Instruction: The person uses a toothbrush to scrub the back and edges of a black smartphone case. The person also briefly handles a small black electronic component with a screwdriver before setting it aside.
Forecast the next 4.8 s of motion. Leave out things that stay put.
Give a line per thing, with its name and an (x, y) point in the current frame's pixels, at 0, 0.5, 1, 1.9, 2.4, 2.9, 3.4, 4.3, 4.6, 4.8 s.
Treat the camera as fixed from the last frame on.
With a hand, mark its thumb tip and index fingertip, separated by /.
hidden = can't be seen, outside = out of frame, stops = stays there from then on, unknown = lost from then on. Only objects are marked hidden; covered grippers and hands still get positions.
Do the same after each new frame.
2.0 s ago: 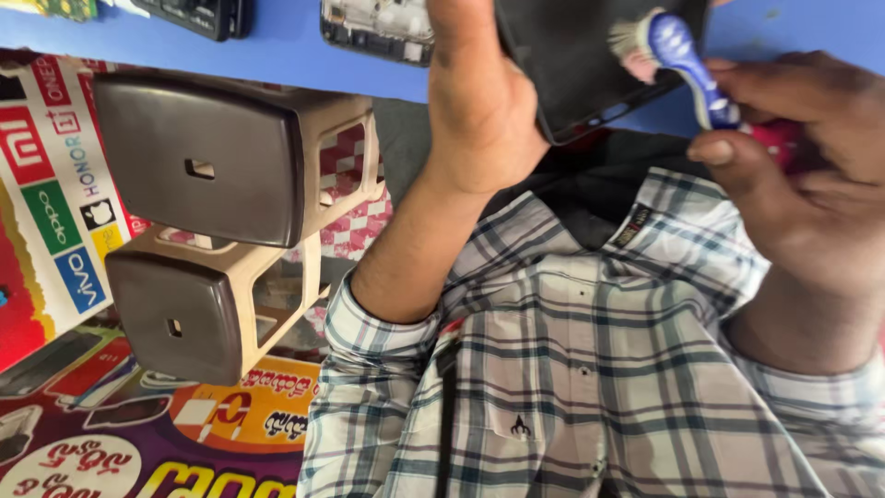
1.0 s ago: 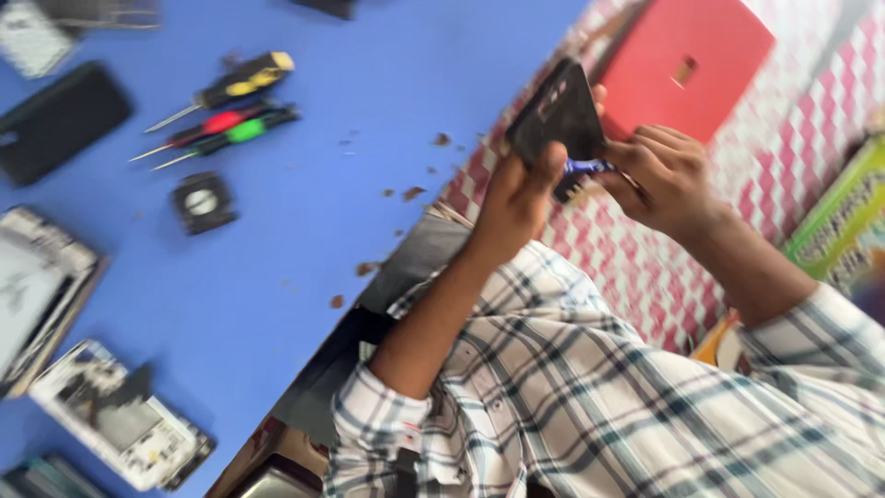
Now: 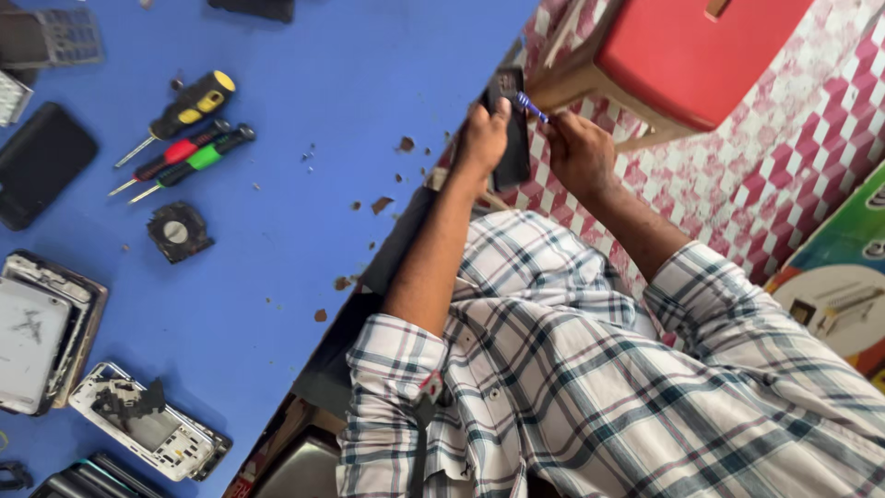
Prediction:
black smartphone in case: (513, 131) (509, 132) (505, 148) (502, 136) (504, 135) (498, 142) (498, 113) (484, 125) (487, 118) (490, 114)
blue and white toothbrush: (543, 118) (531, 79) (510, 122) (505, 104) (509, 91) (511, 120) (502, 155) (494, 137) (498, 140) (480, 155)
left hand: (506, 99)/(504, 101) (492, 82)/(492, 72) (487, 88)/(494, 79) (498, 96)/(509, 80) (498, 99)/(512, 82) (502, 100)/(513, 81) (490, 99)/(501, 81) (482, 92)/(494, 75) stops
right hand: (548, 125)/(553, 127) (539, 99)/(524, 70) (517, 120)/(493, 113) (508, 119)/(490, 100) (533, 108)/(507, 80) (525, 129)/(518, 129) (532, 139)/(517, 149) (502, 148)/(508, 163) (498, 145)/(515, 161) (486, 154)/(505, 166)

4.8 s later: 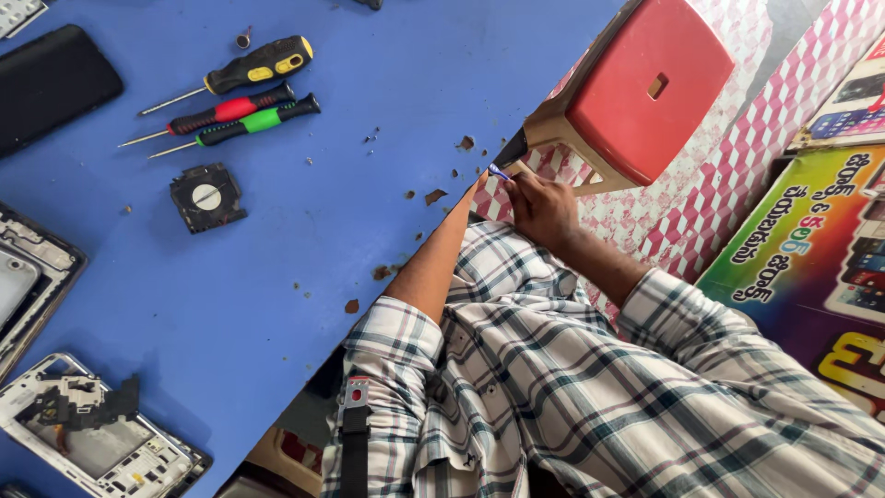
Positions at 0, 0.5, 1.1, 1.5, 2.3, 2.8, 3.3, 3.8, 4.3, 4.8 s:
black smartphone in case: (513, 147) (513, 150) (513, 160) (500, 165) (525, 163) (507, 166) (515, 164) (524, 155) (520, 154) (524, 162)
blue and white toothbrush: (507, 180) (527, 173) (515, 179) (517, 170) (601, 118) (549, 119) (556, 149) (525, 185) (523, 181) (534, 184)
left hand: (510, 122)/(519, 113) (511, 122)/(520, 114) (515, 122)/(524, 115) (518, 124)/(527, 118) (517, 124)/(526, 120) (516, 125)/(526, 121) (516, 125)/(525, 124) (513, 124)/(522, 123) (519, 117)/(528, 127) (527, 126)/(542, 142)
right hand: (515, 180)/(528, 194) (522, 171)/(531, 182) (523, 175)/(531, 183) (526, 181)/(525, 184) (597, 131)/(601, 139) (549, 136)/(557, 140) (550, 151)/(565, 150) (556, 169)/(565, 168) (558, 168)/(557, 168) (537, 171)/(549, 173)

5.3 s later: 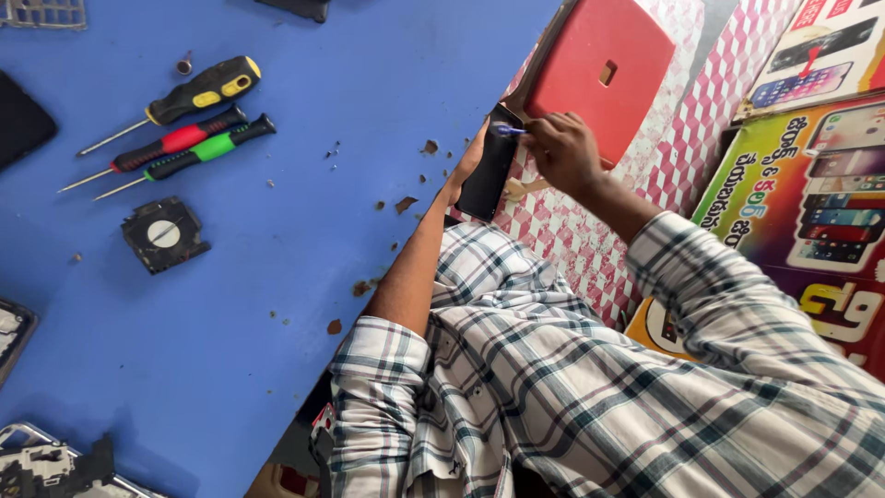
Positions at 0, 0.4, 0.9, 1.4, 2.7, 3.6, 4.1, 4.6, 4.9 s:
black smartphone in case: (491, 163) (486, 163) (483, 164) (483, 156) (491, 148) (498, 134) (490, 142) (489, 141) (479, 141)
blue and white toothbrush: (523, 131) (526, 127) (523, 123) (523, 117) (503, 110) (489, 131) (493, 104) (479, 147) (506, 148)
left hand: (484, 113)/(495, 123) (481, 113)/(489, 121) (487, 111)/(502, 132) (483, 109)/(489, 101) (476, 102)/(498, 95) (470, 82)/(509, 77) (468, 96)/(502, 84) (475, 101)/(504, 98) (472, 106)/(497, 103)
right hand: (522, 132)/(533, 137) (529, 124)/(534, 121) (523, 133)/(536, 137) (534, 118)/(541, 126) (517, 140)/(500, 101) (512, 155)/(494, 126) (514, 140)/(498, 110) (505, 173)/(483, 151) (519, 174)/(505, 155)

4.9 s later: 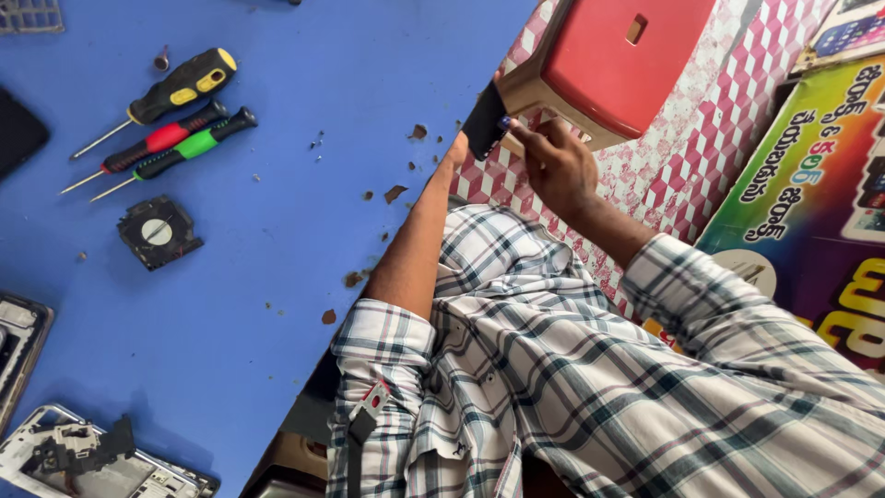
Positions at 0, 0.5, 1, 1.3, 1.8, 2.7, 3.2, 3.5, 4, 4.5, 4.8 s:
black smartphone in case: (484, 119) (483, 120) (480, 119) (478, 120) (477, 130) (485, 127) (492, 142) (493, 143) (490, 150) (483, 150) (475, 167)
blue and white toothbrush: (510, 126) (512, 124) (481, 159) (490, 155) (505, 128) (533, 78) (515, 100) (522, 93) (529, 100) (518, 100) (528, 98)
left hand: (475, 81)/(503, 78) (472, 86)/(497, 86) (469, 84)/(494, 85) (467, 83)/(492, 85) (467, 79)/(491, 84) (467, 82)/(495, 86) (478, 63)/(520, 80) (491, 61)/(525, 81) (501, 76)/(519, 76) (501, 79)/(518, 81) (510, 80)/(523, 67)
right hand: (524, 153)/(509, 133) (519, 149)/(509, 134) (503, 172)/(482, 155) (508, 173)/(487, 153) (513, 147)/(501, 128) (546, 97)/(534, 89) (526, 100)/(518, 92) (533, 89)/(532, 91) (534, 97)/(535, 94) (535, 104)/(531, 91) (541, 117)/(534, 111)

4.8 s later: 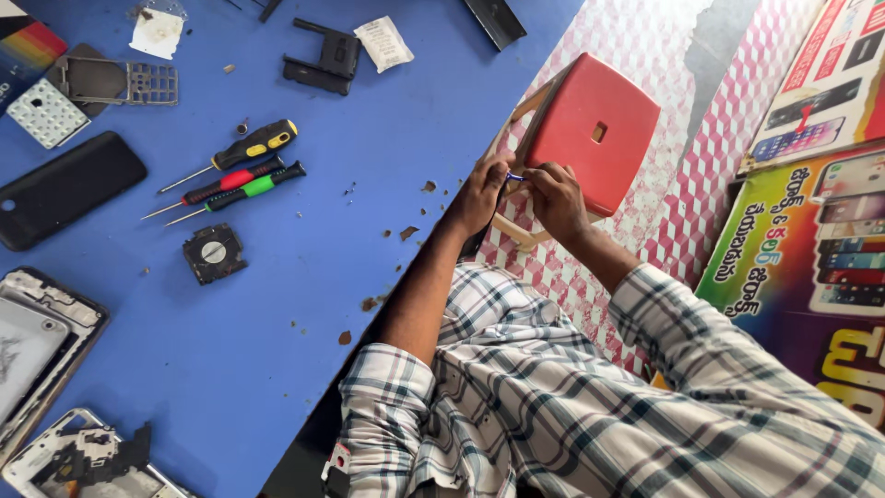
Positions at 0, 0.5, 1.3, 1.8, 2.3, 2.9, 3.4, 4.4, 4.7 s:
black smartphone in case: (478, 232) (489, 201) (482, 196) (482, 188) (483, 190) (493, 195) (495, 211) (490, 230) (488, 222)
blue and white toothbrush: (520, 177) (531, 191) (512, 211) (488, 226) (510, 201) (496, 211) (509, 178) (517, 182) (527, 187)
left hand: (504, 162)/(514, 153) (495, 153)/(499, 162) (474, 163)/(490, 158) (476, 164)/(490, 162) (477, 162)/(490, 161) (480, 159)/(481, 158) (482, 152)/(505, 164) (491, 157)/(516, 175) (497, 161)/(513, 171)
right hand: (532, 191)/(526, 187) (540, 201)/(531, 196) (521, 213)/(520, 216) (495, 231)/(505, 237) (512, 204)/(521, 219) (503, 209)/(514, 214) (508, 184)/(524, 197) (517, 185)/(524, 182) (531, 189)/(540, 192)

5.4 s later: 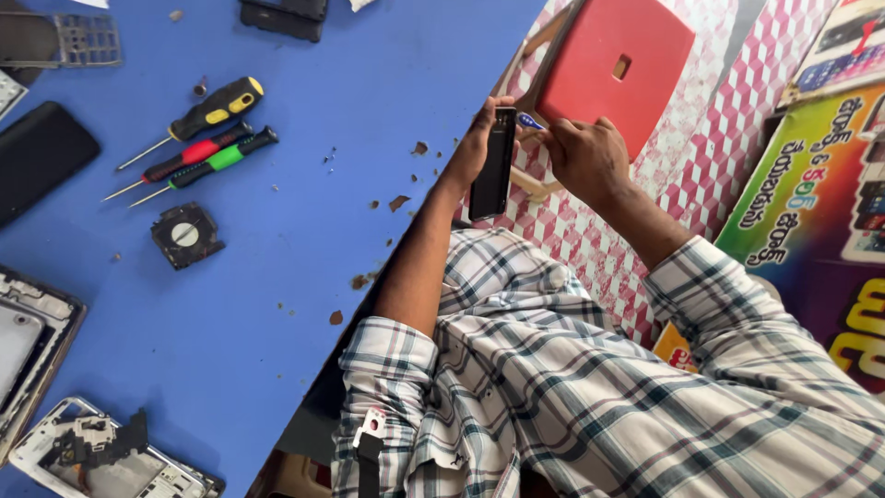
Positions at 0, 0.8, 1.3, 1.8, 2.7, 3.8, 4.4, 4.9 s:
black smartphone in case: (494, 163) (493, 154) (494, 156) (491, 144) (502, 146) (508, 121) (511, 126) (572, 186)
blue and white toothbrush: (541, 127) (501, 153) (498, 160) (506, 164) (516, 115) (538, 152) (553, 167) (654, 114)
left hand: (488, 100)/(517, 104) (483, 99)/(511, 94) (482, 101)/(511, 95) (476, 96)/(506, 90) (476, 98)/(510, 87) (474, 78)/(508, 69) (478, 92)/(500, 81) (591, 199)/(597, 154)
right hand: (539, 130)/(556, 148) (498, 151)/(517, 169) (496, 160)/(517, 176) (505, 165)/(532, 184) (539, 143)/(525, 107) (541, 182)/(531, 165) (564, 180)/(562, 177) (638, 135)/(623, 132)

